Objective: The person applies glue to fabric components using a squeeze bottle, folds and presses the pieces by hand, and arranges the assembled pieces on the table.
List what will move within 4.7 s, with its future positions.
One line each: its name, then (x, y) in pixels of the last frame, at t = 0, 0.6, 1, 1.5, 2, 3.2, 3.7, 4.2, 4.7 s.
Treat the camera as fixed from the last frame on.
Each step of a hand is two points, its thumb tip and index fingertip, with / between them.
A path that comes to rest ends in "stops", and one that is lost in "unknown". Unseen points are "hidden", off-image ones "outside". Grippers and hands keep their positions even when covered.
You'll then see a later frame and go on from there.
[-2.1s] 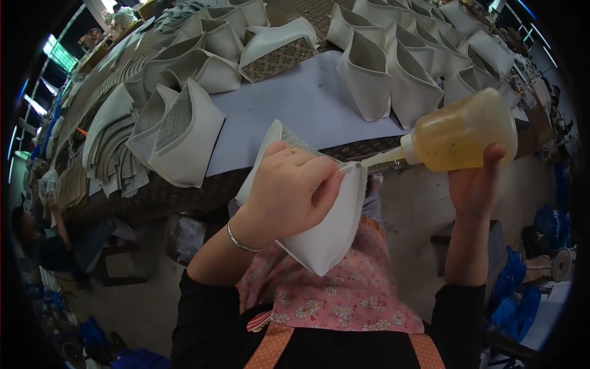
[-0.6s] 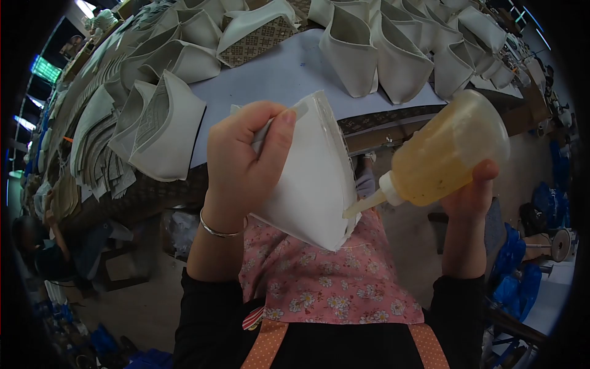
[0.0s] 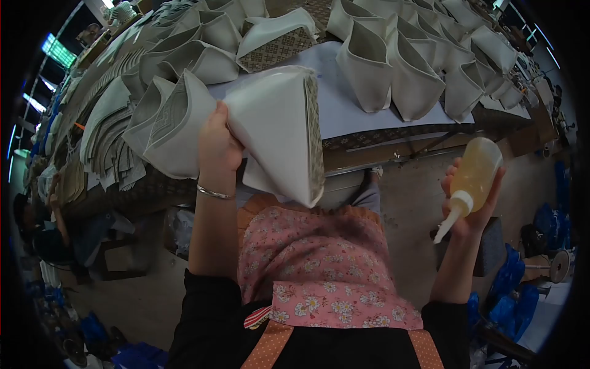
squeeze bottle of yellow glue: (475, 175) (432, 174) (425, 136) (416, 129) (409, 123) (388, 190) (441, 179) (463, 141) (457, 142)
white fabric pouch with patterned base: (278, 131) (291, 136) (296, 157) (298, 157) (294, 158) (297, 149) (307, 117) (323, 201) (323, 201)
left hand: (219, 98)/(236, 95) (300, 141)/(311, 138) (285, 153)/(307, 144) (285, 155)/(312, 145) (277, 156)/(309, 148) (287, 159)/(304, 137) (303, 122)/(306, 114) (332, 166)/(329, 168) (334, 171)/(333, 171)
right hand: (501, 174)/(464, 155) (461, 175)/(434, 158) (453, 145)/(430, 123) (431, 150)/(428, 114) (435, 119)/(409, 112) (420, 190)/(389, 169) (475, 182)/(444, 156) (505, 155)/(474, 117) (495, 154)/(467, 119)

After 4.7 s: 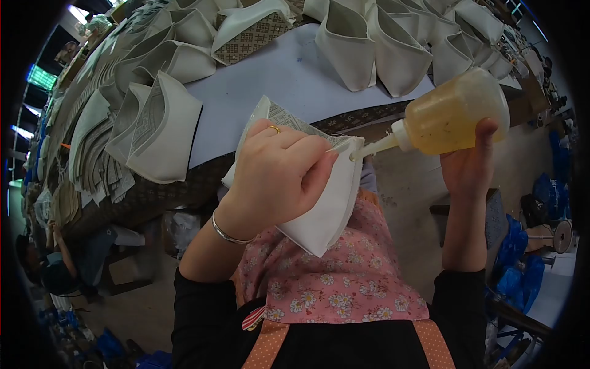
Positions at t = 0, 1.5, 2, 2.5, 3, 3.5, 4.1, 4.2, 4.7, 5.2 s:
squeeze bottle of yellow glue: (452, 114) (500, 157) (483, 146) (481, 150) (481, 167) (462, 170) (410, 106) (406, 103) (398, 97) (394, 101)
white fabric pouch with patterned base: (313, 189) (276, 12) outside (280, 6) stops
white fabric pouch with patterned base: (252, 30) (252, 30) (252, 30) (263, 31) (253, 111) (265, 136) (272, 158) stops
left hand: (319, 157)/(317, 157) outside outside (271, 6)/(261, 8) (285, 146)/(273, 136) (269, 134)/(296, 131) (254, 166)/(287, 151) (252, 166)/(288, 150) (251, 168)/(289, 149) (248, 163)/(286, 144)
right hand: (495, 125)/(460, 90) (512, 163)/(502, 147) (496, 151)/(484, 137) (493, 154)/(479, 141) (495, 174)/(482, 157) (489, 186)/(467, 150) (438, 118)/(417, 90) (436, 114)/(415, 85) (420, 114)/(408, 78) (423, 92)/(390, 86)

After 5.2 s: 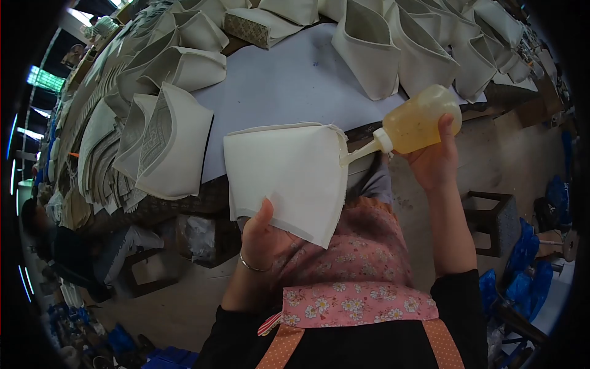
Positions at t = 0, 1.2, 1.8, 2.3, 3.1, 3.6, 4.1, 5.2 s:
squeeze bottle of yellow glue: (420, 121) (458, 180) (494, 148) (481, 132) (471, 188) (470, 206) (470, 182) (428, 120)
white fabric pouch with patterned base: (287, 178) (297, 132) (324, 199) (326, 215) (322, 206) (307, 165) (288, 134) (299, 150)
left hand: (265, 195)/(304, 168) (322, 178)/(315, 123) (319, 174)/(315, 170) (325, 193)/(320, 193) (314, 173)/(307, 172) (239, 126)/(249, 121) (255, 139)/(275, 125) unknown
right hand: (453, 115)/(416, 102) (495, 184)/(460, 152) (536, 171)/(506, 120) (522, 152)/(492, 105) (501, 220)/(476, 143) (497, 239)/(472, 159) (499, 183)/(473, 161) (448, 128)/(437, 105)

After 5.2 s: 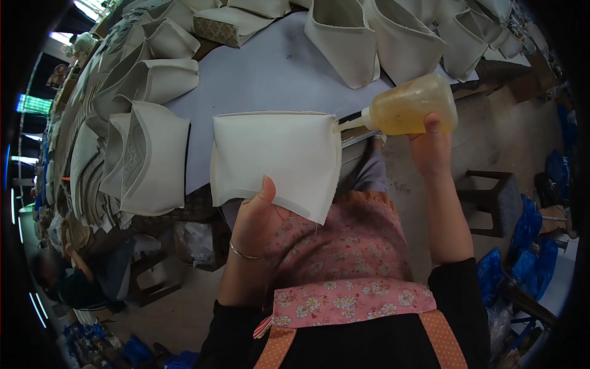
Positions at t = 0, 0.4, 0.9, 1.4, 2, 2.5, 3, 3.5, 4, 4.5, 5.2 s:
squeeze bottle of yellow glue: (412, 107) (410, 109) (408, 132) (387, 187) (469, 171) (485, 130) (480, 116) (485, 118) (484, 118) (472, 142) (487, 188)
white fabric pouch with patterned base: (272, 154) (277, 161) (277, 158) (275, 156) (278, 109) (309, 233) (308, 234) (312, 239) (312, 240) (311, 239) (311, 232)
right hand: (435, 115)/(421, 89) (438, 105)/(408, 91) (436, 130)/(405, 112) (414, 189)/(387, 162) (502, 177)/(471, 146) (544, 161)/(497, 90) (536, 144)/(489, 77) (542, 145)/(498, 76) (545, 144)/(494, 74) (531, 159)/(479, 92) (533, 234)/(496, 129)

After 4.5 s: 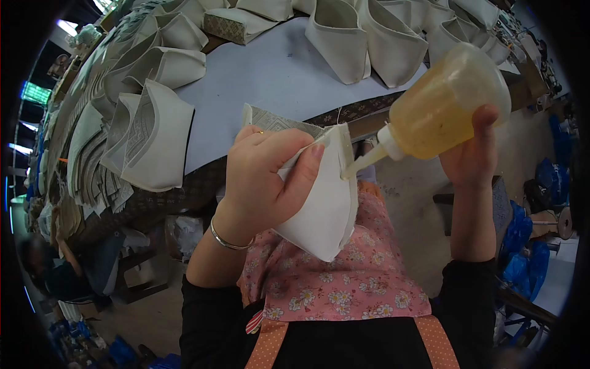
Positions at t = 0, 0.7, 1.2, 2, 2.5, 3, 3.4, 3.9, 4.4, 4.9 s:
squeeze bottle of yellow glue: (447, 105) (465, 143) (464, 204) (483, 166) (473, 160) (465, 150) (456, 142) (451, 143) (450, 148) (454, 157)
white fabric pouch with patterned base: (312, 192) (311, 183) (303, 172) (276, 102) (286, 43) (286, 46) (304, 38) stops
white fabric pouch with patterned base: (238, 25) (238, 25) (238, 25) (238, 25) (238, 25) (238, 25) (238, 25) (238, 17) (218, 33) (221, 76)
left hand: (313, 151)/(309, 156) (291, 122)/(295, 134) (278, 110)/(288, 124) (265, 84)/(271, 67) (298, 49)/(286, 24) (292, 64)/(250, 38) (297, 54)/(287, 21) (240, 30)/(242, 16) (175, 60)/(176, 56) (275, 110)/(267, 89)
right hand: (497, 108)/(450, 69) (514, 170)/(469, 98) (491, 266)/(452, 153) (491, 168)/(482, 154) (482, 163)/(473, 150) (476, 151)/(465, 141) (466, 141)/(455, 132) (463, 143)/(449, 134) (463, 148)/(448, 137) (466, 157)/(453, 145)

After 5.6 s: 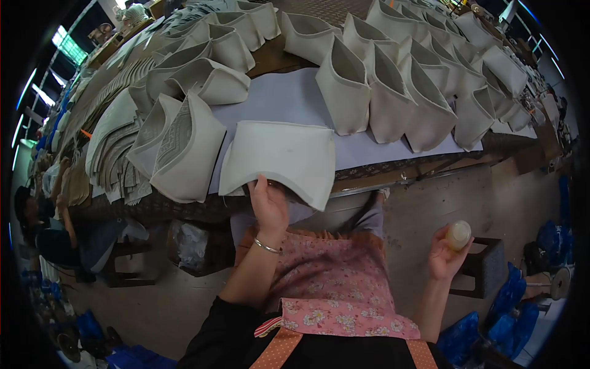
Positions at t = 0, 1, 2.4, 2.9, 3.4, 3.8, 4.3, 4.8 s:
squeeze bottle of yellow glue: (456, 235) (430, 178) (410, 175) (408, 202) (413, 225) (455, 227) (467, 226) (474, 192)
white fabric pouch with patterned base: (279, 161) (295, 203) (297, 197) (298, 196) (297, 191) (306, 155) (321, 195) (330, 258)
left hand: (257, 173)/(261, 158) (279, 211)/(307, 191) (281, 214)/(304, 189) (285, 213)/(309, 187) (288, 234)/(308, 184) (309, 185)/(310, 160) (304, 156)/(304, 150) (335, 221)/(331, 225)
right hand: (470, 239)/(461, 226) (456, 196)/(441, 159) (436, 170)/(410, 162) (436, 202)/(411, 183) (445, 221)/(412, 201) (483, 229)/(461, 207) (496, 236)/(473, 205) (511, 216)/(489, 166)

